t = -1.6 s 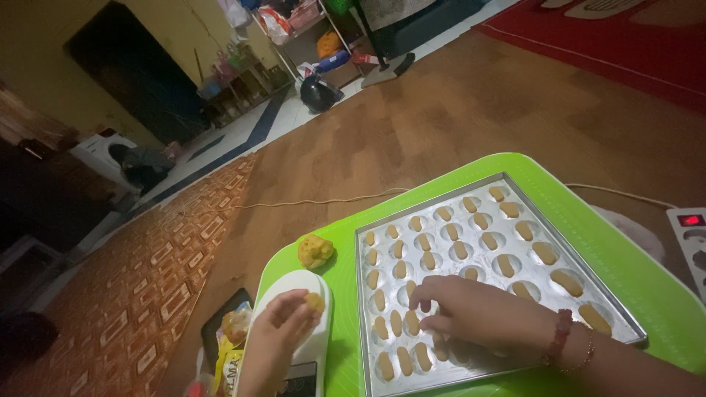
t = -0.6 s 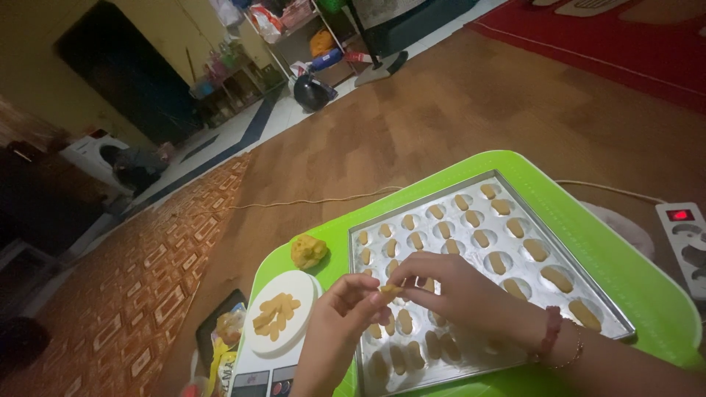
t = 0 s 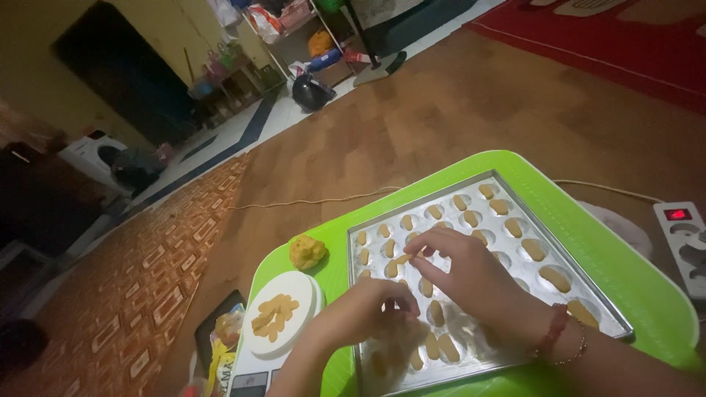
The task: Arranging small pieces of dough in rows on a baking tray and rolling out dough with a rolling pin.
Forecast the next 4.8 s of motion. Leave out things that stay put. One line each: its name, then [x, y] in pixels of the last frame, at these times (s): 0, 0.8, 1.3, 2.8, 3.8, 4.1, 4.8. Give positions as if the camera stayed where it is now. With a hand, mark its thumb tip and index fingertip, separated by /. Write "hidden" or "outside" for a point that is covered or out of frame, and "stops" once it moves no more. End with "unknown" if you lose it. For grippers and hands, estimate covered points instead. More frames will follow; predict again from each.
small oblong dough piece: [402, 306] [422, 322] stops
small oblong dough piece: [403, 259] [404, 257] [401, 262] [461, 306] stops
left hand: [398, 322]/[411, 321] [412, 309]/[420, 314] [385, 257]/[395, 253] [425, 291]/[420, 276] [286, 310]/[285, 305] [438, 324]/[442, 320] [474, 342]/[473, 323]
right hand: [419, 265]/[410, 260] [415, 273]/[406, 263] [412, 276]/[405, 255] [425, 240]/[414, 246] stops

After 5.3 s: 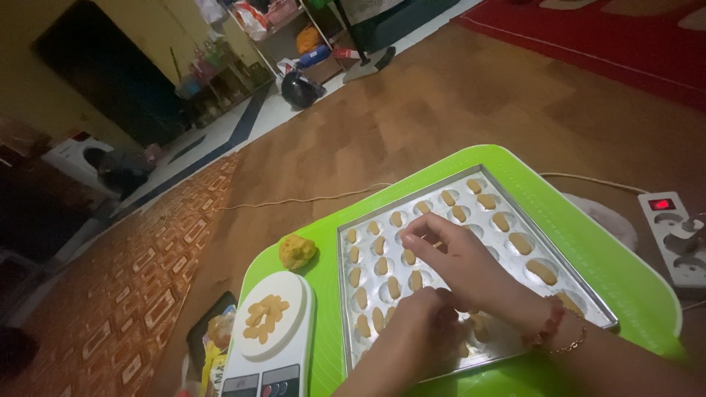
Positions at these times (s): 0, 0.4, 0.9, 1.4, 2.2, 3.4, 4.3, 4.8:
small oblong dough piece: hidden hidden hidden hidden hidden [387, 289] [390, 275] [387, 269]
left hand: [464, 331]/[463, 320] [449, 326]/[450, 319] [257, 315]/[251, 304] [259, 312]/[255, 305] [285, 308]/[285, 304] [375, 303]/[374, 283] [380, 308]/[382, 298] [371, 297]/[373, 291]
right hand: [410, 242]/[403, 247] [412, 243]/[404, 246] [415, 240]/[409, 247] [414, 240]/[408, 248] [414, 243]/[408, 250] [395, 303]/[377, 285] [397, 275]/[391, 281] [401, 269]/[394, 272]

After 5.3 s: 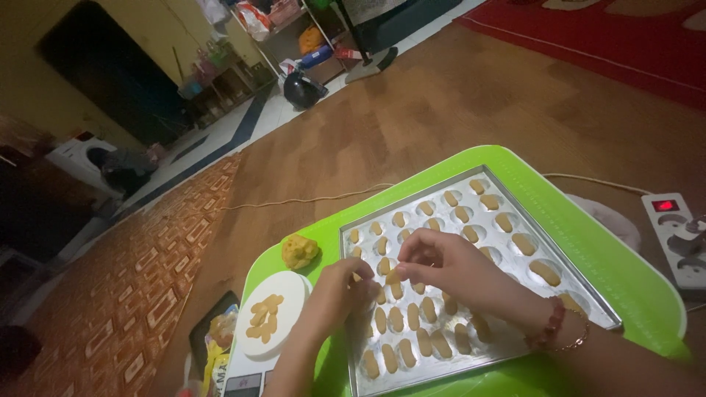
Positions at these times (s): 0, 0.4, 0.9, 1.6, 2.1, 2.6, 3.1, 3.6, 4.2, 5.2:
small oblong dough piece: [393, 277] [392, 278] [405, 283] stops
small oblong dough piece: hidden hidden hidden hidden hidden hidden [260, 326] [306, 298] [372, 260] [371, 266]
left hand: [370, 289]/[370, 286] [394, 294]/[396, 284] [392, 282]/[405, 273] [393, 276]/[404, 265] [259, 304]/[265, 294] [250, 315]/[253, 302] [273, 333]/[262, 325] [264, 319]/[255, 305] [357, 261]/[382, 254] [366, 266]/[385, 237]
right hand: [400, 275]/[403, 270] [399, 278]/[402, 275] [402, 252]/[400, 246] [403, 255]/[400, 251] [413, 252]/[409, 256] [410, 252]/[406, 258] [409, 256]/[407, 258] stops

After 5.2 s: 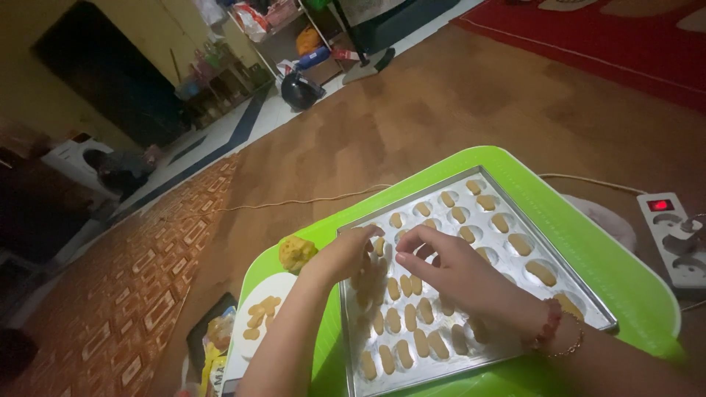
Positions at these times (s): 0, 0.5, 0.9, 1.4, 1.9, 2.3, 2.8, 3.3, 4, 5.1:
small oblong dough piece: hidden hidden [256, 331] [255, 330] [374, 256] [397, 261] stops
small oblong dough piece: hidden hidden hidden hidden hidden hidden hidden [263, 313] [306, 285] [414, 269]
left hand: [364, 265]/[383, 237] [313, 249]/[327, 218] [234, 336]/[236, 327] [252, 336]/[247, 336] [376, 257]/[375, 248] [391, 260]/[402, 255] [359, 251]/[365, 245] [262, 316]/[261, 310] [310, 291]/[310, 279] [415, 264]/[414, 257]

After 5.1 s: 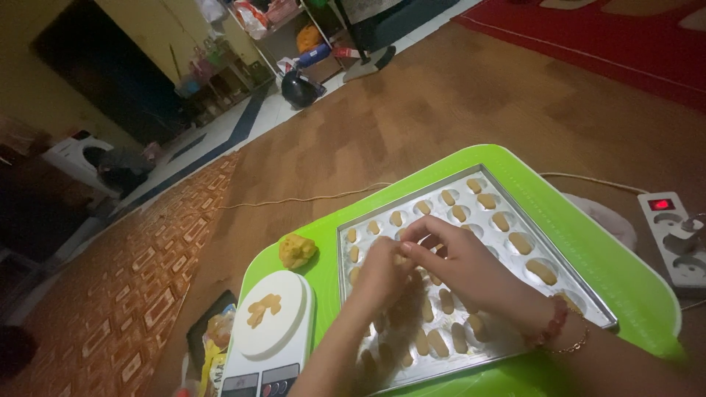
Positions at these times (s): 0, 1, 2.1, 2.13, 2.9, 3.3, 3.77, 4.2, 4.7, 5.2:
bunch of small dough pieces: [265, 309] [269, 302] [379, 267] [396, 268] [443, 266] [439, 269] [460, 266] [455, 272] [459, 277] [481, 253]
left hand: [412, 263]/[411, 256] [267, 304]/[274, 296] [368, 264]/[379, 257] [379, 263]/[391, 256] [431, 266]/[439, 259] [418, 267]/[422, 260] [402, 264]/[409, 258] [420, 275]/[422, 268] [436, 282]/[441, 278] [380, 260]/[380, 251]
right hand: [405, 248]/[401, 247] [412, 248]/[409, 249] [421, 250]/[408, 242] [426, 251]/[412, 239] [453, 286]/[444, 264] [452, 284]/[446, 270] [460, 276]/[457, 257] [463, 275]/[451, 262] [452, 299]/[440, 278] [470, 270]/[466, 249]

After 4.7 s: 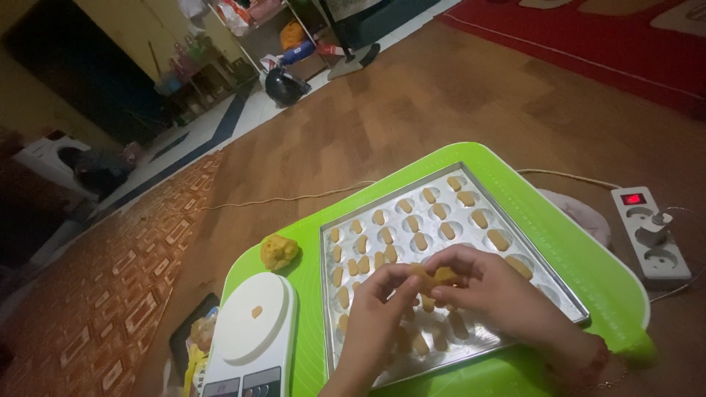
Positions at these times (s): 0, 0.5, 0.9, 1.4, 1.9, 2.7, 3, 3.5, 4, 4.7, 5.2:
bunch of small dough pieces: [434, 277] [454, 253] [460, 247] [460, 249] [459, 251] [451, 259] [458, 257] [453, 263] [448, 261] [449, 255] [430, 272]
small oblong dough piece: hidden [367, 257] [339, 255] [347, 250] [349, 253] [350, 255] [350, 255] [350, 255] [350, 255] hidden hidden
left hand: [417, 283]/[423, 278] [362, 262]/[362, 253] [338, 264]/[335, 262] [347, 250]/[342, 255] [339, 253]/[340, 243] [431, 268]/[434, 255] [418, 261]/[416, 257] [445, 265]/[450, 270] [440, 264]/[443, 266] [410, 253]/[410, 251] [416, 273]/[424, 266]
right hand: [433, 299]/[421, 278] [450, 269]/[446, 249] [455, 259]/[451, 239] [453, 260]/[450, 243] [453, 265]/[450, 245] [445, 268]/[440, 252] [465, 245]/[446, 245] [461, 248]/[454, 255] [461, 252]/[445, 253] [451, 269]/[444, 250] [443, 276]/[425, 267]

